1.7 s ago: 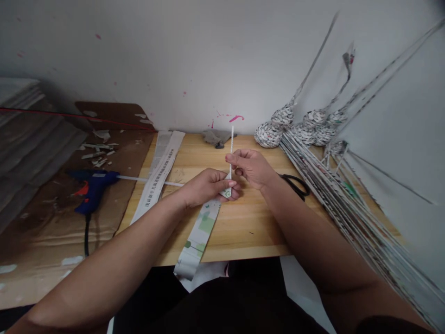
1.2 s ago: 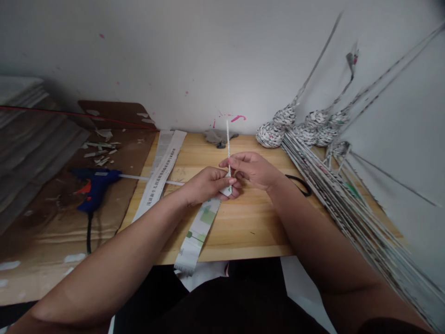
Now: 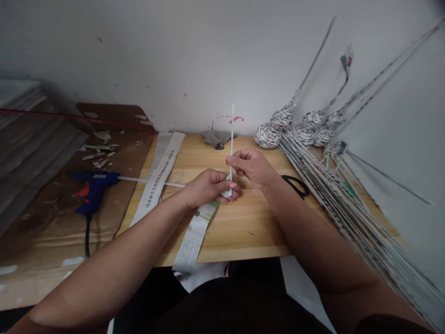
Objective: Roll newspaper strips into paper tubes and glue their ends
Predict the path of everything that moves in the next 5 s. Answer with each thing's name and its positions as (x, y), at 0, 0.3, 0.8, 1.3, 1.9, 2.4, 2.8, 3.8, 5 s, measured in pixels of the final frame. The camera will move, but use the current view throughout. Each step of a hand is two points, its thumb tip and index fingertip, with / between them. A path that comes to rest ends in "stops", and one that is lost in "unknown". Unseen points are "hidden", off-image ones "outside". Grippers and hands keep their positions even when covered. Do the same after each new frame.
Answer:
partly rolled newspaper strip: (228, 191) (228, 191) (228, 191) (229, 192) (228, 190) (228, 191) (228, 191) (224, 182) (228, 187)
left hand: (241, 184)/(240, 193) (241, 184)/(241, 192) (241, 184)/(241, 192) (241, 184)/(240, 193) (241, 184)/(241, 192) (241, 185)/(241, 194) (241, 183)/(241, 192) (236, 173)/(237, 182) (240, 181)/(236, 187)
right hand: (226, 159)/(231, 165) (226, 160)/(231, 166) (227, 157)/(231, 165) (227, 158)/(234, 164) (226, 162)/(227, 166) (229, 154)/(231, 162) (228, 157)/(225, 163) (215, 144)/(219, 137) (226, 157)/(221, 163)

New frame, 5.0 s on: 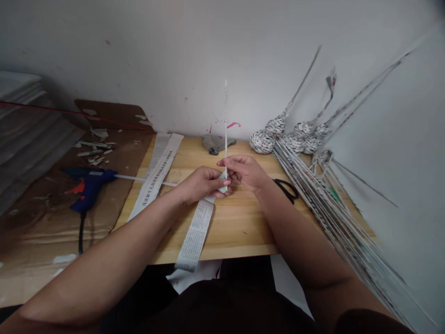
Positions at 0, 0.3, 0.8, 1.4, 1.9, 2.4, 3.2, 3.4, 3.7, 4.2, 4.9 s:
left hand: (236, 182)/(231, 188) (235, 183)/(233, 190) (235, 185)/(235, 192) (239, 188)/(236, 197) (238, 185)/(238, 192) (239, 187)/(237, 195) (239, 187)/(238, 195) (239, 187)/(237, 195) (239, 187)/(238, 194) stops
right hand: (223, 159)/(218, 165) (224, 159)/(220, 164) (229, 155)/(232, 162) (234, 150)/(231, 156) (232, 153)/(231, 159) (229, 156)/(230, 162) (231, 154)/(232, 162) (229, 155)/(231, 162) (229, 156)/(229, 163) (230, 155)/(228, 162) (226, 157)/(228, 163)

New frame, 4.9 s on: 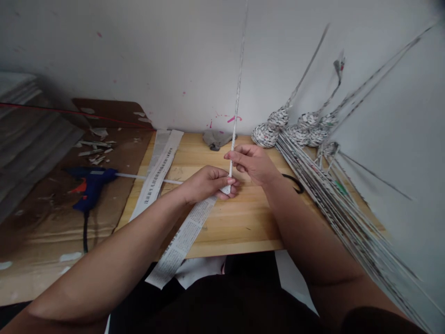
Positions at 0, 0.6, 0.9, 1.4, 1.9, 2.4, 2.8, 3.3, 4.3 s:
partly rolled newspaper strip: (227, 188) (228, 189) (227, 189) (226, 189) (229, 192) (230, 194) (230, 192) (216, 164) (215, 165)
left hand: (239, 180)/(240, 187) (239, 181)/(241, 188) (239, 182)/(239, 193) (237, 181)/(236, 191) (239, 184)/(242, 192) (241, 186)/(244, 193) (242, 184)/(242, 195) (217, 152)/(225, 153) (220, 155)/(217, 158)
right hand: (227, 152)/(230, 158) (231, 148)/(229, 153) (228, 150)/(228, 157) (225, 154)/(228, 162) (235, 149)/(227, 156) (236, 148)/(231, 155) (231, 146)/(234, 155) (221, 152)/(224, 154) (216, 159)/(217, 158)

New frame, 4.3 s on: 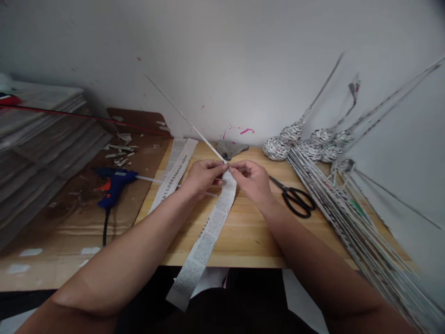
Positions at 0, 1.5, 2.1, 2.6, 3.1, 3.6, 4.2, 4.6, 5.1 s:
left hand: (234, 166)/(230, 168) (231, 163)/(227, 164) (230, 166)/(227, 165) (226, 165)/(224, 164) (222, 164)/(224, 163) (226, 163)/(223, 163) (226, 161)/(224, 158) (227, 163)/(226, 157) (227, 166)/(225, 160)
right hand: (229, 169)/(230, 168) (231, 169)/(226, 164) (231, 170)/(225, 164) (229, 172)/(222, 166) (228, 174)/(219, 168) (229, 174)/(219, 170) (223, 171)/(226, 171) (226, 174)/(226, 173) (223, 172)/(226, 178)

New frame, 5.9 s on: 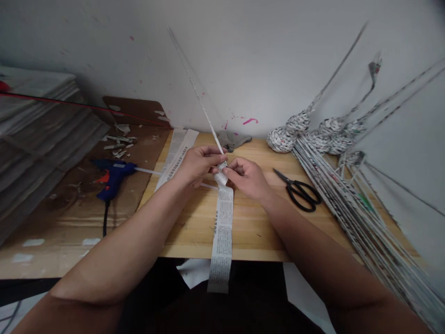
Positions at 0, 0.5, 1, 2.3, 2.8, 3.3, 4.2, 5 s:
partly rolled newspaper strip: (222, 173) (222, 172) (221, 169) (241, 198) (241, 197) (240, 189) (237, 184) (242, 192)
left hand: (230, 158)/(227, 152) (230, 154)/(228, 147) (232, 155)/(226, 159) (251, 191)/(252, 182) (253, 195)/(249, 193) (250, 182)/(248, 183) (246, 176)/(242, 179) (252, 189)/(249, 192)
right hand: (224, 169)/(229, 174) (223, 169)/(230, 172) (217, 179)/(220, 176) (246, 174)/(226, 172) (243, 180)/(237, 184) (243, 169)/(239, 170) (244, 163)/(232, 163) (240, 171)/(239, 175)

